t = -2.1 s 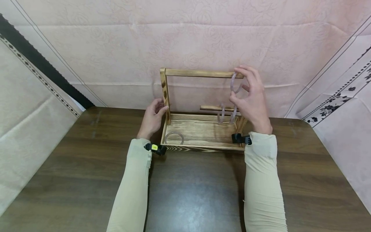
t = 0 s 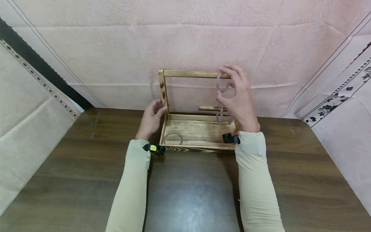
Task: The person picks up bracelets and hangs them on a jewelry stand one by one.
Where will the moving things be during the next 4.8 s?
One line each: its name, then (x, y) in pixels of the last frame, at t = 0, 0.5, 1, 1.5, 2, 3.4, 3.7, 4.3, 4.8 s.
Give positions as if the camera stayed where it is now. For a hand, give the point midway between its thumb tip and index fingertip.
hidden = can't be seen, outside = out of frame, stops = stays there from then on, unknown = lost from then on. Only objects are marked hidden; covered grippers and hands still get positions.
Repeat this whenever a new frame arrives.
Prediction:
pale lilac translucent bangle: (223, 82) (220, 82) (215, 82) (209, 82) (205, 83) (195, 83) (194, 82) (189, 82) (186, 81)
right hand: (218, 81) (215, 81) (210, 80) (203, 81) (200, 81) (190, 83) (190, 82) (182, 86) (181, 87)

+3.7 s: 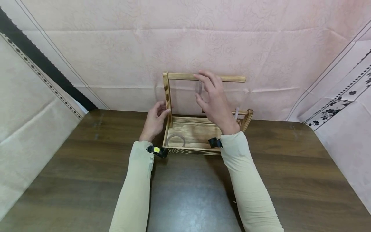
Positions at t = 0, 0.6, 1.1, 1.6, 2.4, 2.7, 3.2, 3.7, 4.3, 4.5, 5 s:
pale lilac translucent bangle: (198, 85) (192, 84) stops
right hand: (194, 85) (187, 88) (185, 90) (184, 99) (177, 119) (174, 123) (172, 130) (171, 136) stops

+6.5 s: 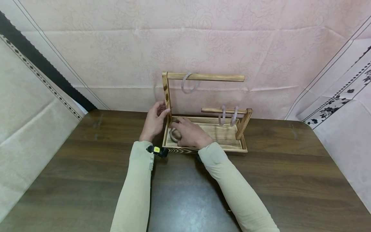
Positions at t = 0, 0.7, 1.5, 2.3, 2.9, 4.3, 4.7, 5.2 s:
pale lilac translucent bangle: (176, 135) (177, 133) (177, 130) (178, 128) (181, 125) (187, 116) (190, 114) (192, 111)
right hand: (172, 135) (174, 134) (174, 131) (174, 129) (176, 125) (181, 117) (184, 115) (186, 112)

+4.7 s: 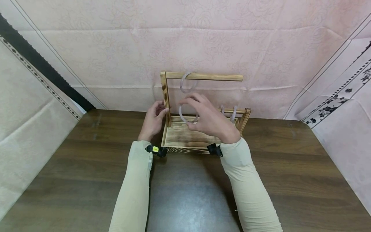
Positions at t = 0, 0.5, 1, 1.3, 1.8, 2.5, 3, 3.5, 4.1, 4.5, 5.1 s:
pale lilac translucent bangle: (188, 113) (191, 110) (194, 108) (197, 106) (200, 103) (207, 99) (212, 96) (216, 94) (225, 91) (229, 90) (231, 88)
right hand: (182, 115) (185, 111) (189, 108) (191, 106) (194, 103) (201, 99) (206, 96) (211, 94) (219, 91) (223, 89) (225, 88)

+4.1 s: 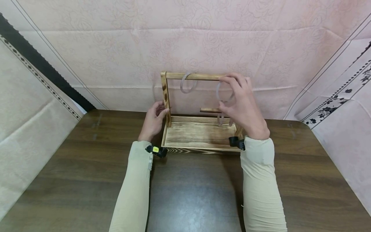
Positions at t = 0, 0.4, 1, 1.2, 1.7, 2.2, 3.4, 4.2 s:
pale lilac translucent bangle: (225, 92) (229, 90) (231, 89) (232, 88) (234, 86) (233, 84) (226, 84) (222, 84)
right hand: (219, 92) (223, 90) (225, 88) (227, 88) (230, 86) (227, 83) (220, 84) (217, 84)

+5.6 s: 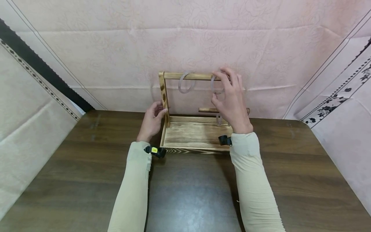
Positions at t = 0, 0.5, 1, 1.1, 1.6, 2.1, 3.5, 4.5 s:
pale lilac translucent bangle: (217, 84) (216, 84) (215, 84) (215, 84) (214, 84) (213, 85) (211, 84) (209, 85)
right hand: (212, 83) (210, 83) (209, 83) (209, 83) (208, 84) (207, 84) (204, 84) (202, 85)

